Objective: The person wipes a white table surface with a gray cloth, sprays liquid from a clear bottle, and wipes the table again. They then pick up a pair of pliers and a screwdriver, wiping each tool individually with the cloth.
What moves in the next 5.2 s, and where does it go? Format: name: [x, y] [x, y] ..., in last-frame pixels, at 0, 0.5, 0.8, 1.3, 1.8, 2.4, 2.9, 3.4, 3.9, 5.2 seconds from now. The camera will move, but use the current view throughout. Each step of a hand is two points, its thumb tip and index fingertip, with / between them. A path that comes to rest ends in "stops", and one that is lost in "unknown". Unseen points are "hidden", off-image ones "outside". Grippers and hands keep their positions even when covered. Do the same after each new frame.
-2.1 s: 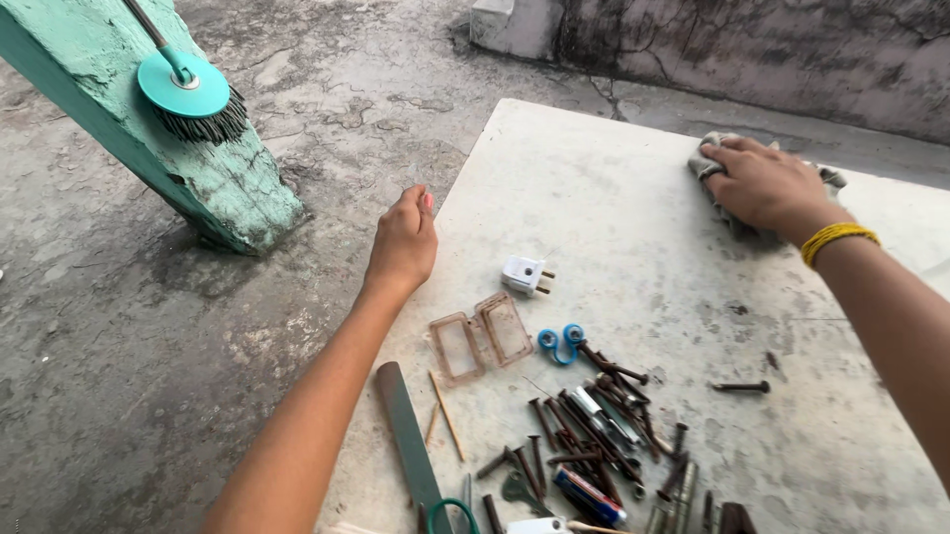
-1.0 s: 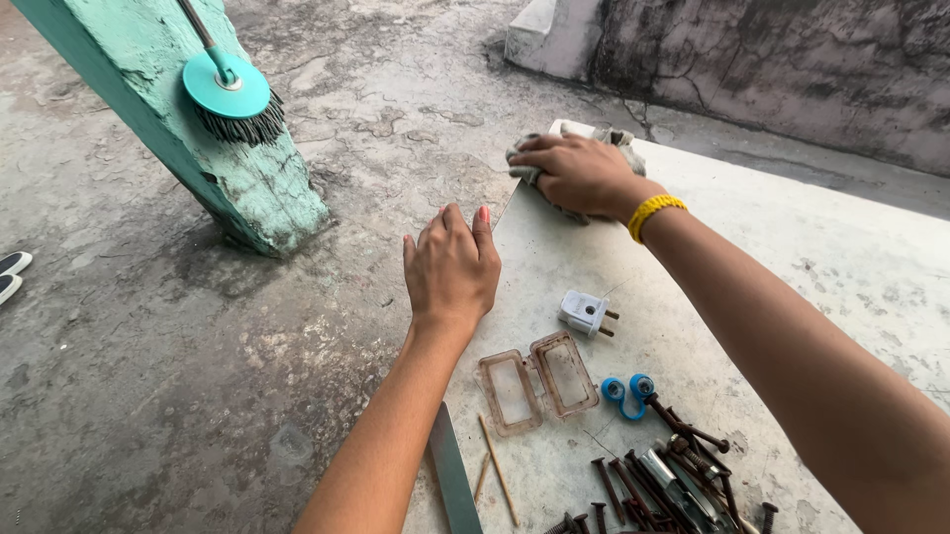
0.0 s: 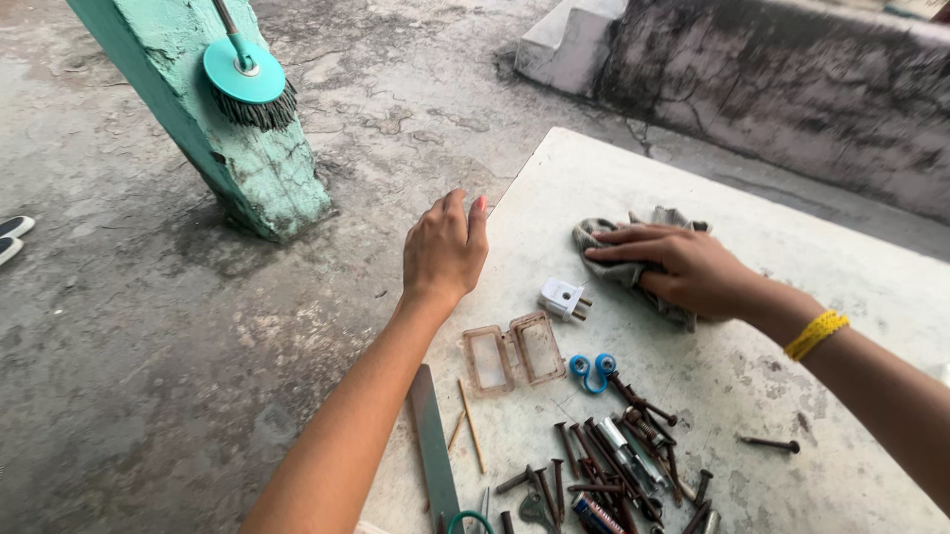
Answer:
gray cloth: [641, 264] [641, 260] [639, 257] [575, 246] [549, 223] [722, 342] [805, 269] [896, 390] outside outside
left hand: [475, 194]/[463, 202] [440, 187]/[415, 195] [503, 215]/[482, 202] [483, 191]/[465, 181] [511, 197]/[470, 178] [631, 231]/[611, 191] [715, 268]/[670, 239] [756, 347]/[752, 269] outside outside
right hand: [656, 281]/[585, 252] [650, 279]/[579, 250] [645, 276]/[581, 250] [583, 263]/[516, 257] [545, 261]/[502, 260] [740, 383]/[641, 359] [765, 265]/[729, 231] [828, 393]/[780, 348] outside outside

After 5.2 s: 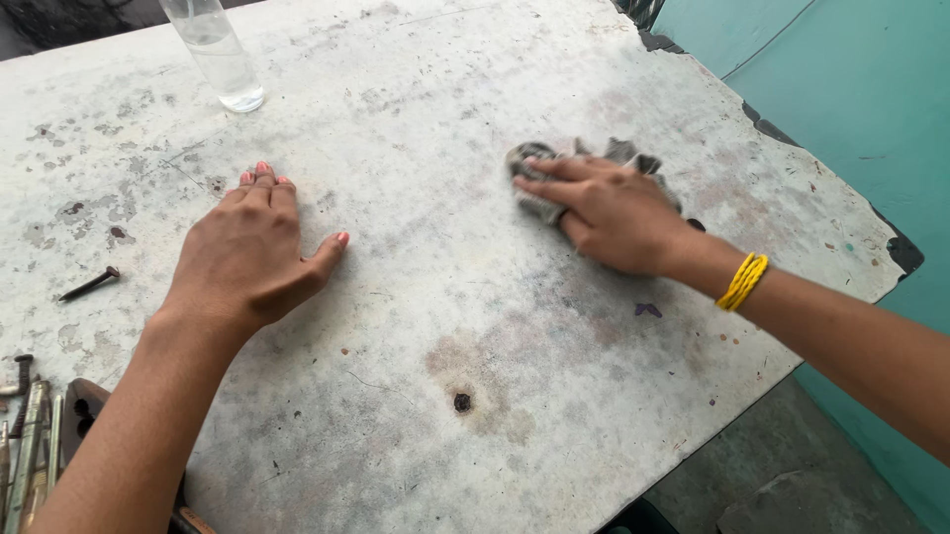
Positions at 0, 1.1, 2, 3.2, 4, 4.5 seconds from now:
gray cloth: [591, 187] [362, 343] [454, 253] [522, 233] [474, 236] [444, 220]
pliers with peach and black handles: [126, 467] outside [284, 382] [383, 353] [379, 345] [385, 327]
thin brass rod: hidden hidden [132, 487] outside outside outside
left hand: [337, 239]/[275, 183] [177, 486]/[84, 519] [305, 377]/[309, 349] [112, 435]/[104, 469] [368, 346]/[301, 388] [338, 331]/[298, 332]
right hand: [567, 210]/[514, 181] [409, 364]/[323, 406] [465, 240]/[403, 226] [399, 244]/[362, 221] [480, 276]/[451, 218] [476, 252]/[423, 197]

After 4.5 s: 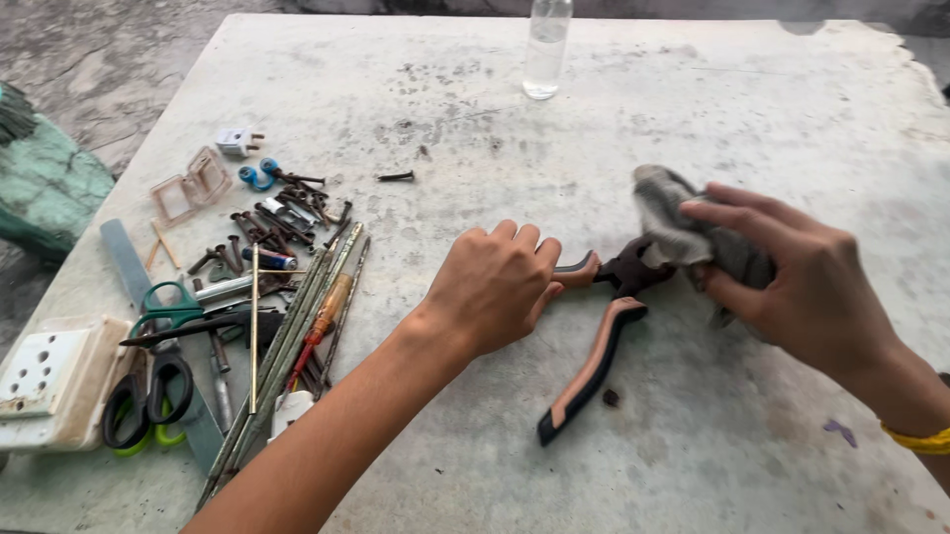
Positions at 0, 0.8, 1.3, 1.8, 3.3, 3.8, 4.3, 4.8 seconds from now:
gray cloth: [698, 237] [641, 260] [621, 231] [643, 216] [628, 206] [638, 216] [615, 212] [612, 197]
pliers with peach and black handles: [591, 304] [584, 312] [552, 287] [552, 278] [552, 277] [554, 280] [551, 279] [554, 272]
left hand: [553, 288]/[525, 274] [553, 279]/[546, 266] [568, 225]/[543, 231] [558, 232]/[527, 235] [547, 237]/[527, 234] [548, 239]/[526, 239] [547, 237]/[528, 239] [548, 233]/[530, 214]
right hand: [705, 280]/[682, 211] [669, 298]/[620, 252] [622, 275]/[580, 225] [662, 253]/[627, 214] [659, 238]/[600, 205] [675, 250]/[606, 225] [627, 225]/[616, 209] [609, 231]/[580, 216]

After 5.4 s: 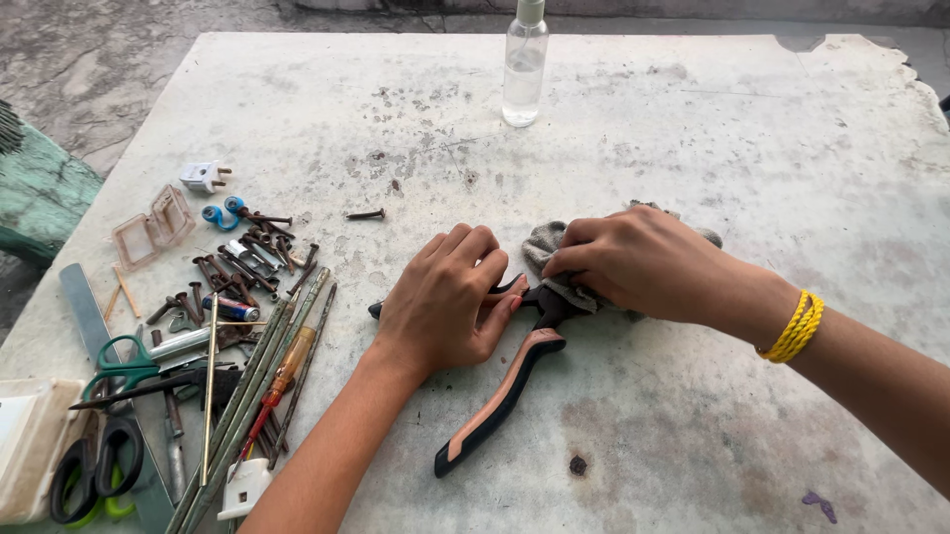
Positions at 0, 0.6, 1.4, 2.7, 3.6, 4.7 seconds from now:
gray cloth: [594, 264] [598, 270] [589, 266] [618, 282] [581, 272] [786, 263]
pliers with peach and black handles: [517, 326] [518, 328] [519, 325] [518, 326] [517, 329] [534, 317]
left hand: [510, 296]/[491, 283] [515, 291]/[493, 285] [517, 285]/[488, 286] [516, 283]/[484, 291] [497, 268]/[488, 278] [463, 309]/[441, 283]
right hand: [583, 279]/[551, 273] [586, 265]/[559, 255] [593, 271]/[558, 259] [609, 290]/[575, 266] [591, 296]/[539, 301] [781, 275]/[728, 243]

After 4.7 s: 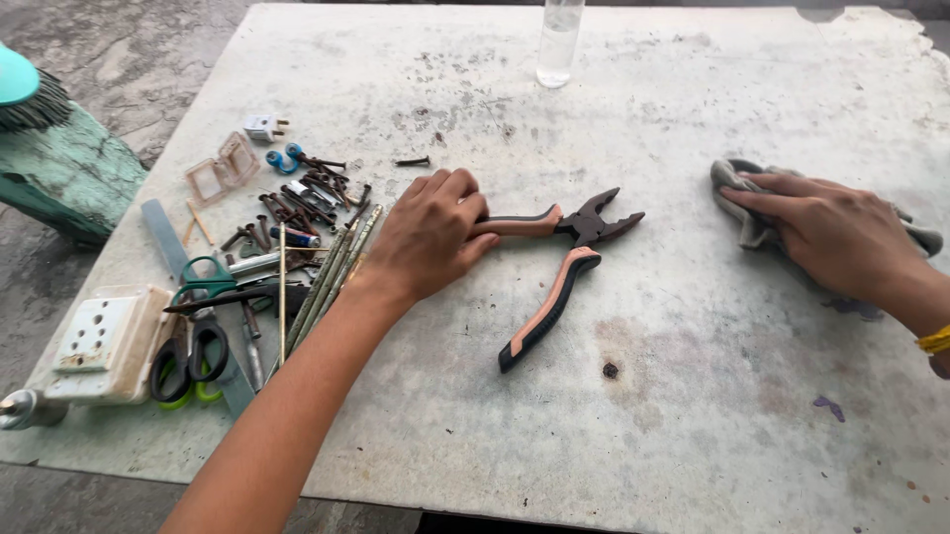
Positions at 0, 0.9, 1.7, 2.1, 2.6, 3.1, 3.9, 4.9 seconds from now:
gray cloth: [787, 211] [597, 200] [627, 231] [594, 260] [636, 243] [728, 238] [758, 225] [610, 196]
pliers with peach and black handles: [555, 252] [523, 263] [532, 247] [552, 233] [543, 252] [559, 243] [566, 169] [543, 220]
left hand: [492, 245]/[473, 220] [458, 244]/[450, 234] [458, 248]/[438, 238] [455, 246]/[438, 237] [459, 250]/[435, 241] [493, 234]/[477, 231] [549, 157]/[538, 125] [458, 177]/[460, 155]
right hand: [782, 222]/[734, 195] [478, 243]/[467, 218] [565, 231]/[550, 207] [489, 290]/[468, 278] [592, 274]/[558, 251] [684, 238]/[662, 201] [709, 209]/[696, 163] [561, 183]/[543, 144]

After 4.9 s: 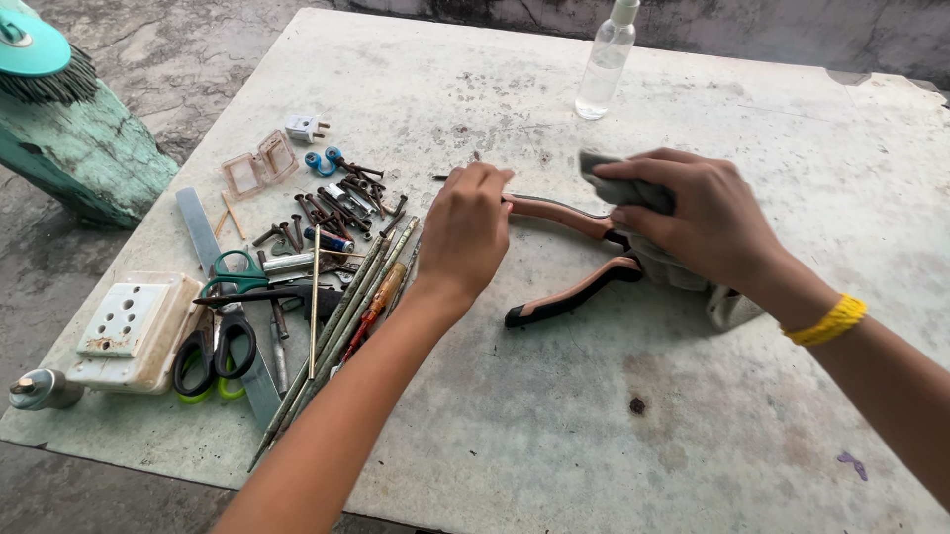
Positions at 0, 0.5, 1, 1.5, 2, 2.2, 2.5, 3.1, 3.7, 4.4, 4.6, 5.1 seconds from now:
gray cloth: [665, 237] [629, 206] [636, 213] [640, 219] [635, 222] [648, 225] [635, 218] [721, 277] [764, 272] [711, 245] [714, 244] [713, 256]
left hand: [505, 200]/[509, 178] [500, 189]/[498, 167] [498, 211]/[504, 174] [506, 193]/[508, 182] [521, 202]/[507, 199] [519, 200]/[508, 198] [520, 199]/[508, 198] [521, 206]/[509, 209] [598, 222]/[606, 217] [568, 244]/[568, 234] [571, 241]/[573, 228] [568, 242]/[575, 227]
right hand: [615, 219]/[601, 178] [526, 200]/[513, 175] [529, 213]/[524, 188] [526, 213]/[542, 203] [567, 230]/[574, 208] [538, 217]/[549, 204] [556, 225]/[558, 198] [677, 237]/[678, 226] [724, 256]/[709, 234] [642, 238]/[614, 217] [647, 233]/[609, 214] [649, 245]/[606, 225]

